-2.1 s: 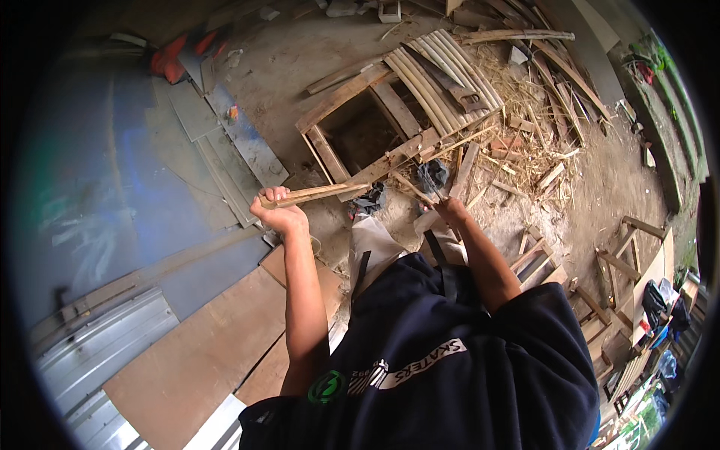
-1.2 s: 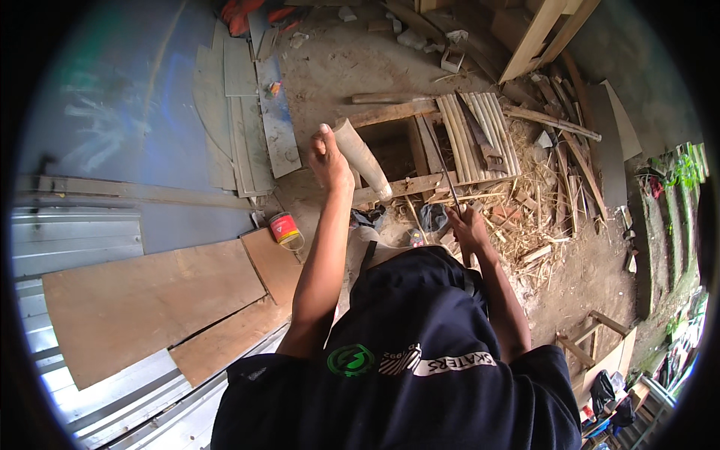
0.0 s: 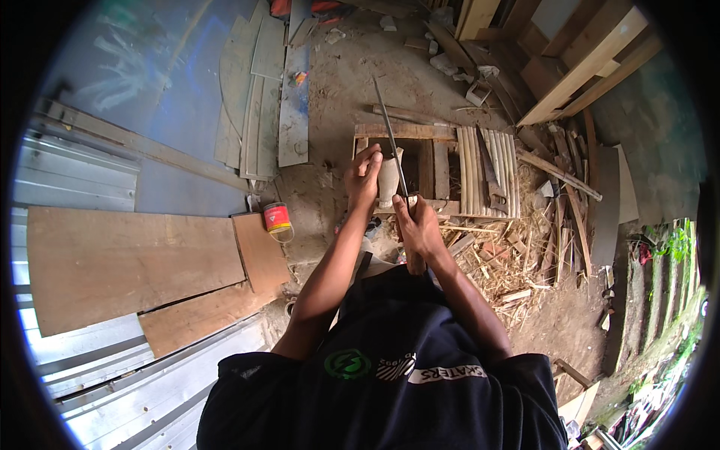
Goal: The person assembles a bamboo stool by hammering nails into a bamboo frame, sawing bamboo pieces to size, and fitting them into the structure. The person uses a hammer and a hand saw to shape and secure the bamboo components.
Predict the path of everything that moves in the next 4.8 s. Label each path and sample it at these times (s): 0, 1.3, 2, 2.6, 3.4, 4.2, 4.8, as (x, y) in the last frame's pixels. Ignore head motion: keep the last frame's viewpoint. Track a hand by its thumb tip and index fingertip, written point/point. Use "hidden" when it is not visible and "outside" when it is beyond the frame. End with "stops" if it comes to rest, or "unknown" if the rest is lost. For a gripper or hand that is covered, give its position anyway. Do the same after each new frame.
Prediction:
machete with wooden handle: (395, 155) (387, 156) (395, 197) (380, 219) (398, 233) (445, 284) (442, 316)
wide pale bamboo piece: (387, 180) (384, 183) (386, 183) (343, 187) (345, 182) (396, 147) (421, 174)
split bamboo strip: hidden hidden (400, 171) (370, 175) (445, 168) (451, 186) (451, 186)
left hand: (378, 153)/(376, 151) (372, 157)/(370, 159) (376, 163)/(377, 164) (311, 171)/(318, 167) (306, 151)/(301, 149) (426, 88)/(422, 87) (379, 269)/(374, 272)
right hand: (395, 198)/(406, 214) (394, 197)/(399, 219) (399, 218)/(406, 238) (380, 233)/(385, 243) (398, 242)/(397, 256) (441, 302)/(443, 313) (423, 332)/(413, 344)

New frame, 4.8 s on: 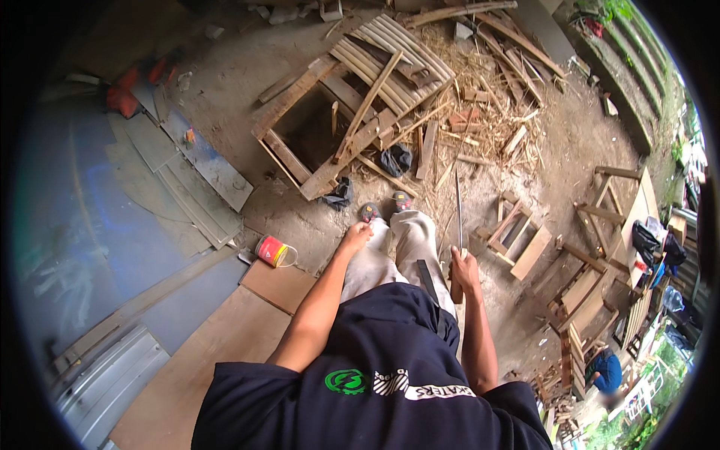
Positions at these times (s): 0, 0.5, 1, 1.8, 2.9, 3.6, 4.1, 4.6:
machete with wooden handle: (459, 219) (427, 214) (438, 206) (509, 176) (391, 32) (278, 52) (252, 86) (353, 103)
long narrow bamboo strip: (387, 177) (387, 177) (380, 176) (410, 183) (314, 150) (284, 127) (230, 145) (274, 199)
left hand: (372, 224)/(372, 230) (384, 217)/(381, 219) (399, 193)/(403, 188) (441, 193)/(454, 177) (281, 249)/(273, 239) (245, 232)/(251, 215) (210, 167)/(226, 146) (244, 218)/(249, 198)
right hand: (454, 247)/(454, 263) (422, 230)/(422, 241) (431, 217)/(430, 223) (486, 203)/(479, 208) (360, 61)/(365, 70) (259, 116)/(272, 104) (284, 156)/(285, 138) (383, 160)/(389, 146)

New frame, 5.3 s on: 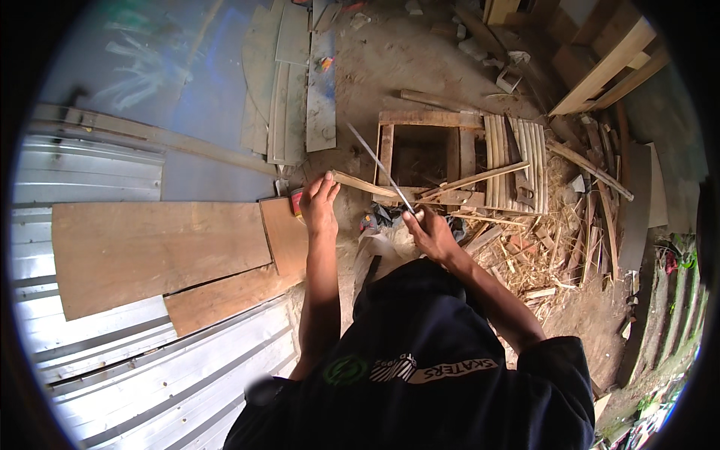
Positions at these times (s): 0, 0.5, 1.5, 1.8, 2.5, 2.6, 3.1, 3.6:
machete with wooden handle: (388, 178) (337, 204) (329, 229) (346, 229) (394, 223) (403, 219) (374, 237) (384, 232)
long narrow bamboo strip: (369, 187) (362, 203) (349, 207) (347, 207) (353, 198) (362, 195) (346, 204) (350, 204)
left hand: (327, 176)/(324, 173) (328, 218)/(327, 215) (303, 231)/(308, 230) (294, 233)/(298, 231) (306, 220)/(309, 218) (316, 217)/(318, 214) (283, 222)/(287, 219) (286, 226)/(290, 222)
right hand: (405, 216)/(418, 219) (372, 230)/(384, 232) (370, 244)/(379, 239) (373, 244)/(383, 233) (397, 239)/(403, 230) (407, 237)/(409, 230) (397, 238)/(408, 235) (400, 243)/(410, 245)

